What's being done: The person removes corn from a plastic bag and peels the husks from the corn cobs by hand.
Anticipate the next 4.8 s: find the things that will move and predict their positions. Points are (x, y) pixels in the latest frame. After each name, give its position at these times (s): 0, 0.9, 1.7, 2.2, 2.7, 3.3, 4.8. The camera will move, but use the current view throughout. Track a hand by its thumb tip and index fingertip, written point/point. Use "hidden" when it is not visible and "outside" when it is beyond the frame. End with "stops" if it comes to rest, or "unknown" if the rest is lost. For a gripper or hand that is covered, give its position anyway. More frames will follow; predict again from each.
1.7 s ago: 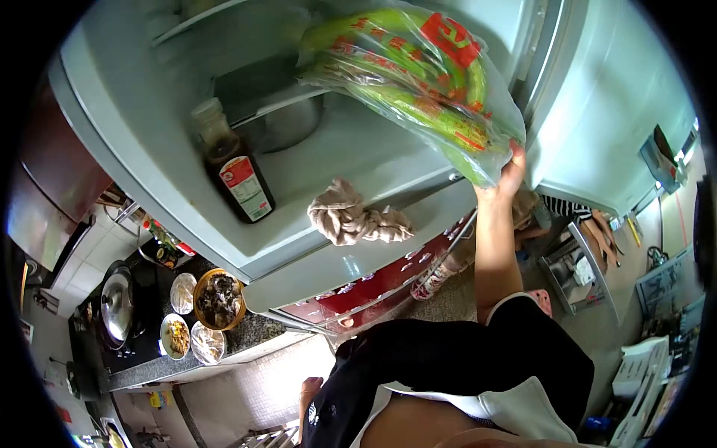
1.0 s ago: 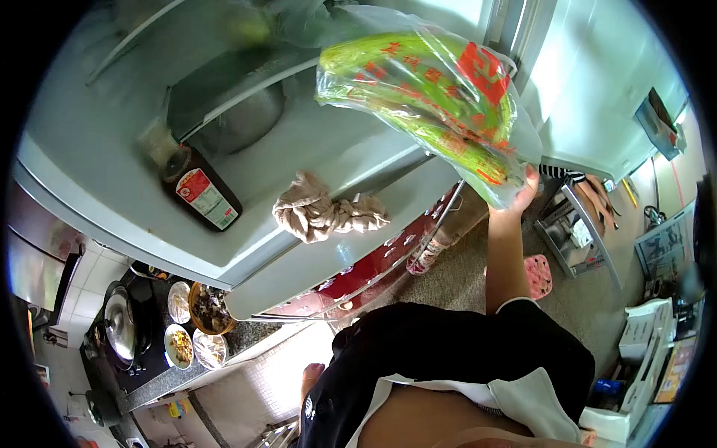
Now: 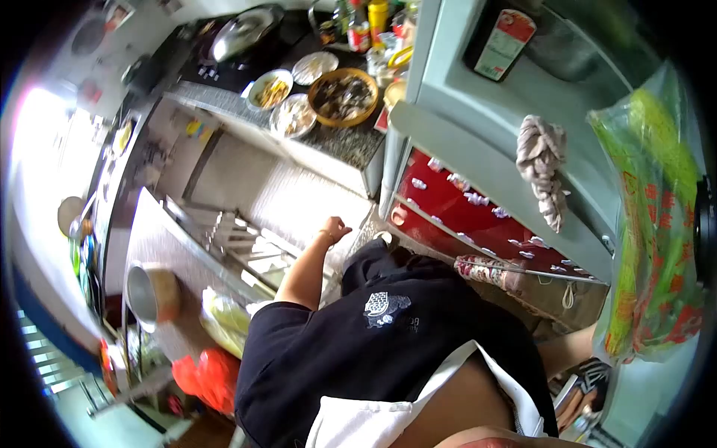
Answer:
red-printed bag of green vegetables: (650, 224) (381, 261) (210, 326) (168, 277) (173, 295) stops
red plastic bag: (208, 379) (208, 379) (208, 379) (208, 379) (208, 379) (190, 356) (192, 350)
left hand: (350, 230)/(343, 227) (323, 351)/(321, 345) (254, 364)/(239, 361) (262, 379)/(248, 380) (240, 386)/(233, 414) (206, 363)/(187, 369) (254, 360)/(244, 355)
right hand: (640, 308)/(648, 286) (525, 314)/(522, 251) (213, 337)/(194, 304) (199, 293)/(185, 297) (198, 309)/(181, 294) (259, 304)/(254, 289) (261, 323)/(265, 315)

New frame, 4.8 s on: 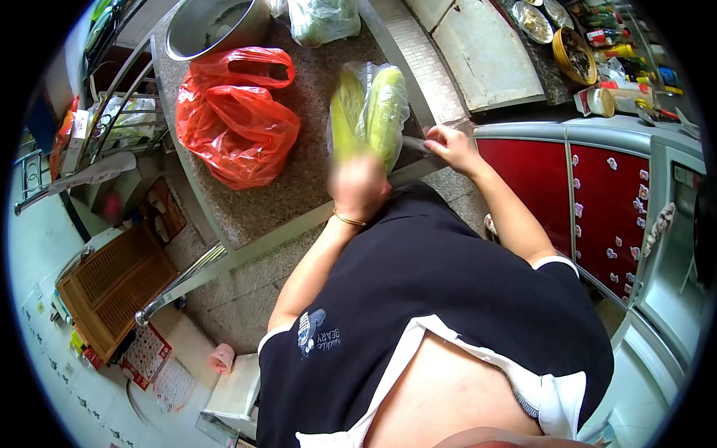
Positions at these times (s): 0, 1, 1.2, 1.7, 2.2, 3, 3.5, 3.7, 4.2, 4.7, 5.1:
clear plastic bag: (369, 116) (384, 106) (364, 116) (334, 115) (341, 143) (339, 131) (325, 126) (345, 125) (336, 153) (349, 151) (367, 139)
corn cob with yellowish husk: (347, 118) (362, 104) (359, 114) (353, 139) (346, 166) (342, 160) (333, 165) (330, 165) (321, 166) (321, 166) (357, 147)
corn cob with pale green husk: (384, 115) (394, 106) (366, 101) (350, 124) (345, 127) (334, 133) (336, 130) stops
left hand: (379, 177)/(376, 162) (373, 157)/(353, 126) (341, 145)/(329, 137) (335, 132)/(323, 134) (328, 150)/(323, 152) (280, 137)/(268, 142) (326, 142)/(302, 111) (343, 181)/(343, 177) (320, 208)/(320, 195) (308, 190)/(297, 173) (365, 149)/(356, 141)
right hand: (427, 138)/(430, 134) (419, 136)/(412, 143) (421, 118)/(406, 125) (341, 211)/(330, 200) (334, 124)/(331, 121) (376, 81)/(369, 76) (324, 119)/(313, 125) (339, 142)/(338, 136) (369, 171)/(343, 159) (398, 176)/(392, 157) (389, 89)/(378, 90)

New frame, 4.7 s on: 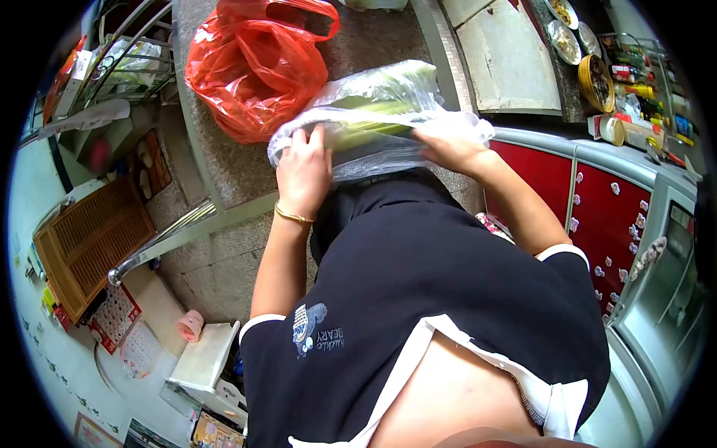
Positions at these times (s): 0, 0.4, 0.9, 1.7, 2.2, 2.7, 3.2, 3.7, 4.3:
clear plastic bag: (375, 121) (397, 112) (406, 114) (402, 111) (403, 108) (402, 109) stops
corn cob with yellowish husk: (370, 128) (393, 115) (399, 124) (401, 122) (402, 124) (397, 125) (391, 127) (389, 124) (376, 138)
corn cob with pale green husk: (379, 92) (379, 92) (379, 92) (379, 92) (379, 92) (379, 92) (379, 92) (379, 92) (405, 93)
left hand: (327, 152)/(319, 131) (392, 122)/(385, 111) (391, 149)/(384, 121) (390, 150)/(371, 123) (396, 145)/(382, 109) (390, 151)/(398, 144) (372, 150)/(370, 144) (390, 135)/(390, 117) (390, 94)/(381, 78)
right hand: (420, 156)/(417, 135) (441, 66)/(421, 66) (458, 62)/(426, 76) (429, 133)/(427, 112) (429, 142)/(421, 113) (429, 139)/(422, 113) (412, 130)/(415, 113) (421, 106)/(418, 104) (417, 91)/(415, 84)

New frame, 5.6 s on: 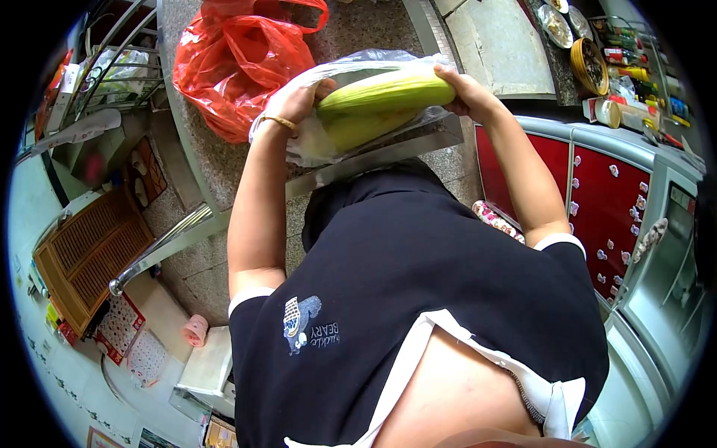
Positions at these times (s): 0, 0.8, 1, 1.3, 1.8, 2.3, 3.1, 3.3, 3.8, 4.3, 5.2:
corn cob with pale green husk: (384, 93) (383, 88) (378, 85) (395, 105) (389, 118) (363, 93) (382, 94) (389, 81) (381, 84) (382, 74) (379, 74)
left hand: (322, 78)/(335, 86) (345, 83)/(347, 70) (348, 88)/(348, 69) (306, 70)/(314, 60) (309, 97)/(318, 88) (344, 82)/(342, 58) (367, 72)/(364, 65) (350, 60)/(352, 55) (388, 61)/(392, 52) (369, 47)/(373, 47) (348, 53)/(347, 50)
right hand: (436, 66)/(433, 90) (405, 82)/(413, 72) (395, 87)/(407, 64) (457, 100)/(451, 88) (473, 147)/(464, 108) (369, 113)/(369, 68) (392, 87)/(396, 55) (412, 71)/(417, 40) (396, 76)/(418, 42) (402, 55)/(401, 48) (407, 87)/(422, 64)

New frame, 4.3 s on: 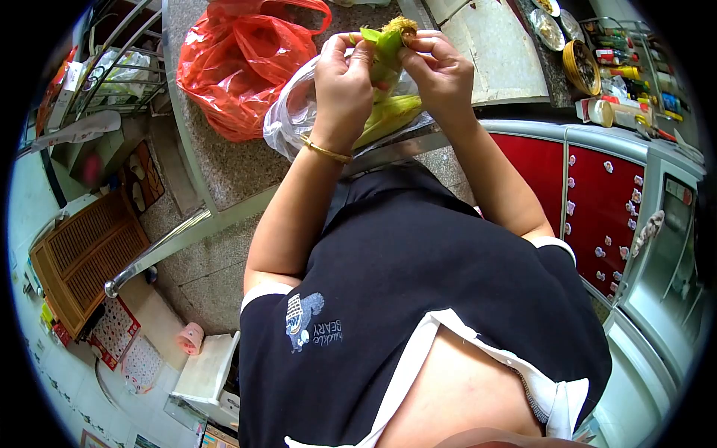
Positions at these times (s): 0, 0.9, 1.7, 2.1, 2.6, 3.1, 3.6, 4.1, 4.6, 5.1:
corn cob with pale green husk: (385, 60) (379, 65) (402, 69) (397, 68) (381, 75) (391, 70) (387, 75) (386, 102) (393, 106) (397, 108)
left hand: (371, 42)/(375, 43) (351, 48)/(350, 46) (387, 92)/(382, 69) (389, 98)/(388, 73) (356, 121)/(360, 113) (342, 107)/(342, 110) (324, 120)/(325, 119) (362, 88)/(365, 63) (380, 102)/(384, 93) (386, 71)/(382, 64)
right hand: (401, 50)/(401, 44) (406, 81)/(420, 60) (407, 63)/(415, 50) (389, 76)/(408, 56) (378, 83)/(399, 67) (414, 60)/(419, 48) (394, 81)/(407, 59) (381, 121)/(388, 78) (390, 127)/(398, 76) (389, 126)/(416, 70)

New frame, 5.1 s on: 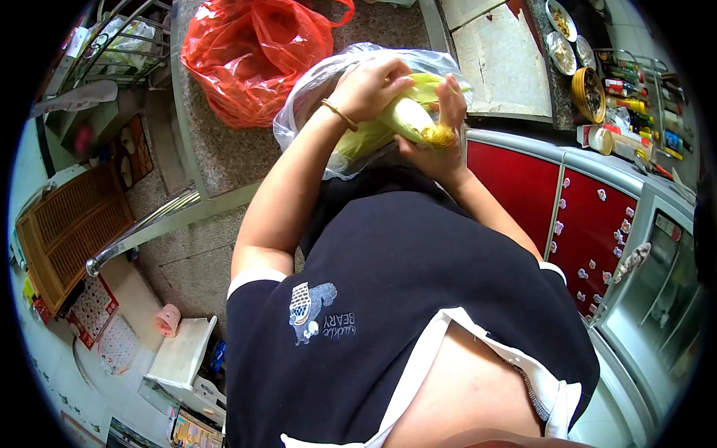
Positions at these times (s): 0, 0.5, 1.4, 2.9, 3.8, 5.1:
clear plastic bag: (370, 106) (370, 106) (366, 99) (353, 106) (368, 107) (371, 101)
corn cob with yellowish husk: (363, 141) (363, 141) (363, 141) (363, 141) (363, 141) (434, 121)
corn cob with pale green husk: (410, 116) (405, 123) (427, 116) (439, 81) (429, 49) (265, 39)
left hand: (403, 77)/(400, 69) (408, 84)/(397, 83) (379, 53)/(363, 52) (375, 92)/(368, 78) (374, 111)/(372, 88) (401, 125)/(392, 116)
right hand: (398, 133)/(438, 83) (397, 144)/(403, 110) (431, 142)/(441, 118) (470, 66)/(479, 62) (468, 17)/(454, 23) (425, 131)/(423, 125)

